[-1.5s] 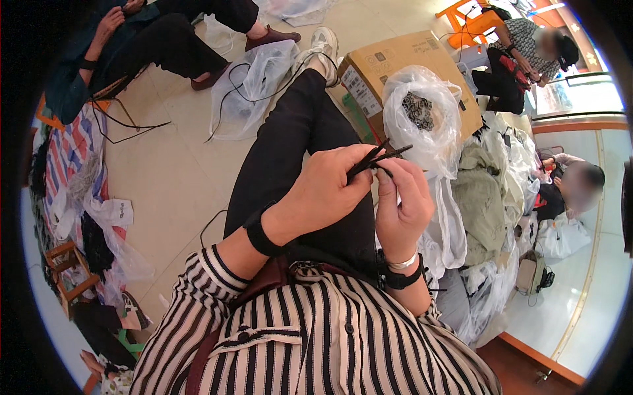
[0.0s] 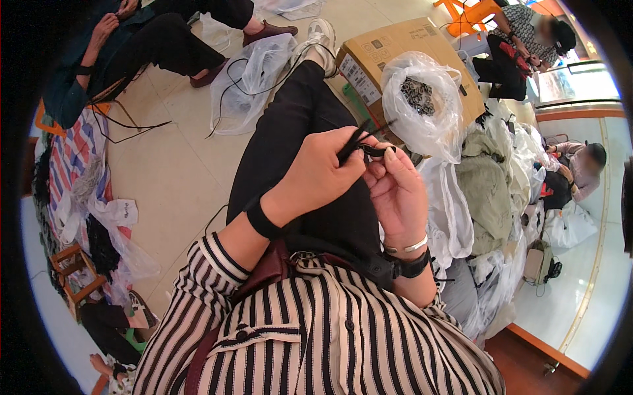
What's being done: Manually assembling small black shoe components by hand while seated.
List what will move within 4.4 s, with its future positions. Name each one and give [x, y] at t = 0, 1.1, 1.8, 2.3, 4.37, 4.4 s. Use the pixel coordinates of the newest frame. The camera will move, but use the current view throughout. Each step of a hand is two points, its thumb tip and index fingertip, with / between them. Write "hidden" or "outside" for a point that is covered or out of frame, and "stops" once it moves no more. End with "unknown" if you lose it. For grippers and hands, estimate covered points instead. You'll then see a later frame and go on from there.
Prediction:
bunch of black straps: [354, 142] [353, 126] [354, 129] [346, 122] [364, 134] [364, 134]
left hand: [358, 152]/[370, 143] [370, 155]/[374, 151] [372, 154]/[373, 147] [374, 152]/[376, 150] [371, 159]/[371, 151] [371, 159]/[371, 151]
right hand: [394, 152]/[383, 146] [400, 153]/[391, 148] [406, 152]/[390, 145] [410, 151]/[391, 145] [410, 153]/[397, 151] [410, 153]/[397, 151]

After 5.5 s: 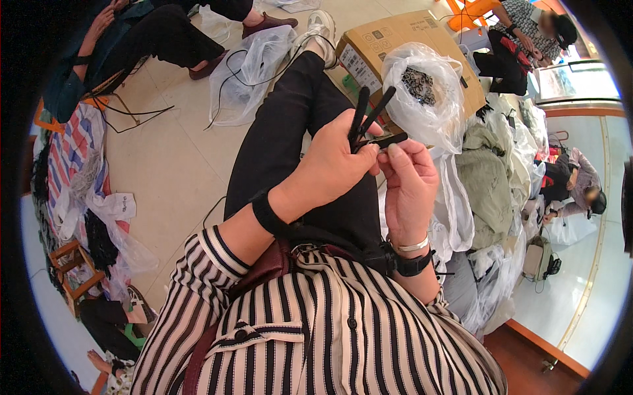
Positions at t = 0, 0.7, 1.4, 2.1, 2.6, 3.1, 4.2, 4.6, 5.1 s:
bunch of black straps: [362, 119] [370, 130] [376, 134] [372, 131] [372, 131] [372, 131] [369, 133] [371, 133] [364, 127]
black strap with metal buckle: [384, 141] [385, 147] [385, 147] [385, 148] [385, 148] [385, 149] [383, 150] [383, 149] [368, 145]
left hand: [376, 146]/[378, 132] [372, 154]/[372, 141] [374, 152]/[371, 138] [374, 150]/[372, 136] [377, 151]/[375, 131] [378, 150]/[377, 131] [373, 151]/[372, 133] [372, 153]/[370, 145] [365, 146]/[367, 137]

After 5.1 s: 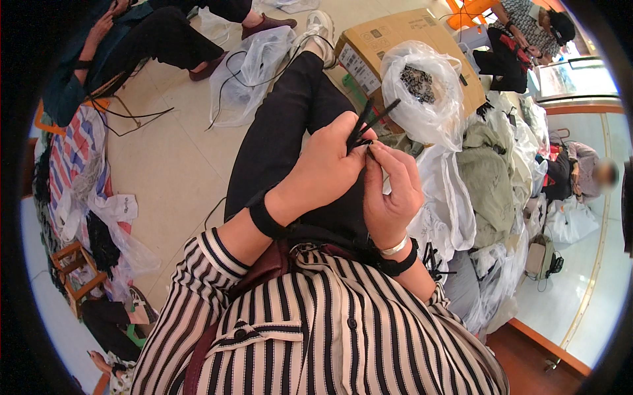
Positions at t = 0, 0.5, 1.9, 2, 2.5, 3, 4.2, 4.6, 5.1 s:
bunch of black straps: [363, 125] [351, 110] [354, 114] [361, 114] [369, 145] [404, 157] [393, 181] [400, 174] [379, 167]
black strap with metal buckle: [367, 143] [371, 144] [375, 145] [381, 148] [383, 168] [406, 180] hidden [394, 196] hidden
left hand: [364, 144]/[366, 135] [372, 133]/[382, 138] [374, 142]/[378, 131] [378, 144]/[382, 134] [371, 169]/[378, 152] [401, 181]/[404, 167] [393, 197]/[395, 196] [406, 195]/[397, 198] [390, 186]/[384, 183]
right hand: [374, 158]/[377, 149] [375, 162]/[376, 148] [378, 174]/[376, 155] [383, 174]/[380, 158] [391, 177]/[392, 167] [410, 190]/[409, 185] [398, 200]/[390, 199] [390, 195]/[385, 194] [384, 190]/[380, 186]

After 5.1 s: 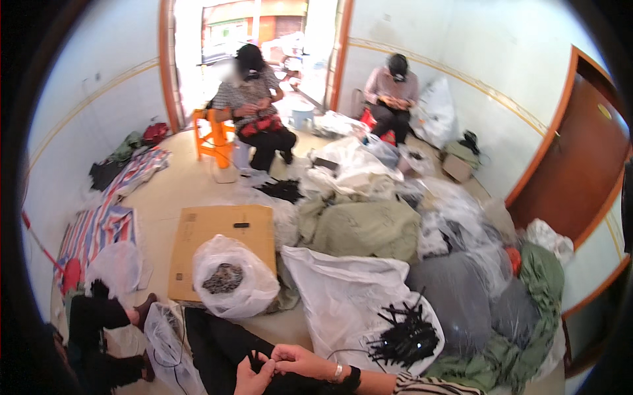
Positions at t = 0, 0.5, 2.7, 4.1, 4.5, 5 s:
bunch of black straps: [255, 361] [232, 357] [195, 371] [203, 367] [208, 364] [194, 367]
left hand: [273, 362]/[270, 363] [247, 355]/[249, 361] [218, 372]/[215, 371] [224, 369]/[223, 365] [229, 370]/[230, 369] [204, 366]/[218, 365]
right hand: [276, 366]/[274, 364] [261, 363]/[257, 357] [227, 375]/[219, 360] [238, 369]/[225, 357] stops

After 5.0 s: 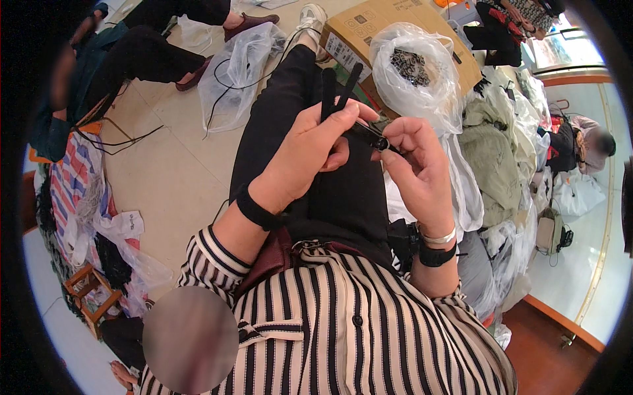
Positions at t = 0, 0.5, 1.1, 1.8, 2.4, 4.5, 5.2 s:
bunch of black straps: [335, 98] [328, 100] [344, 107] [347, 109] [363, 116] [360, 114] [340, 100]
black strap with metal buckle: [378, 141] [377, 127] [380, 129] [382, 127] [385, 126] [377, 131] [374, 138]
left hand: [360, 110]/[371, 125] [369, 130]/[368, 127] [367, 134]/[378, 125] [368, 137]/[376, 123] [374, 136]/[377, 121] [365, 135]/[362, 111] [365, 125]/[368, 106]
right hand: [387, 155]/[390, 132] [391, 135]/[395, 118] [406, 124]/[399, 122] [402, 124]/[398, 123] [411, 122]/[404, 123] [388, 133]/[387, 134] [374, 148]/[379, 136]

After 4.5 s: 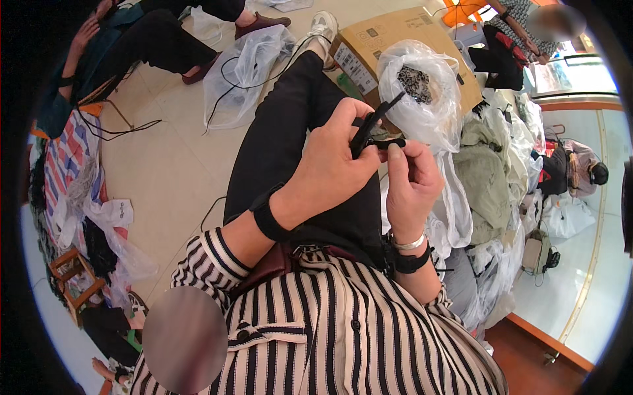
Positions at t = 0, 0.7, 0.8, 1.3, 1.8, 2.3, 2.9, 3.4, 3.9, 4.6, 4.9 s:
bunch of black straps: [368, 125] [351, 110] [348, 107] [351, 112] [363, 128] [368, 150] [383, 165] [361, 125] [365, 125] [373, 133] [375, 148]
black strap with metal buckle: [382, 143] [379, 150] [376, 141] [380, 140] [385, 144] [389, 152] [395, 162] [385, 153] [389, 159] [389, 173] [381, 184]
left hand: [370, 146]/[370, 122] [372, 136]/[376, 118] [371, 137]/[377, 119] [374, 141]/[383, 122] [373, 147]/[380, 140] [376, 157]/[382, 143] [383, 165]/[395, 138] [376, 154]/[381, 139] [394, 174]/[396, 154] [396, 191]/[398, 174] [384, 200]/[387, 186]
right hand: [393, 146]/[391, 147] [377, 159]/[384, 148] [376, 161]/[382, 149] [376, 165]/[382, 153] [392, 160]/[399, 139] [387, 165]/[386, 143] [397, 167]/[391, 150] [389, 164]/[388, 148] [403, 174]/[401, 161] [402, 185]/[400, 184] [391, 202]/[394, 199]

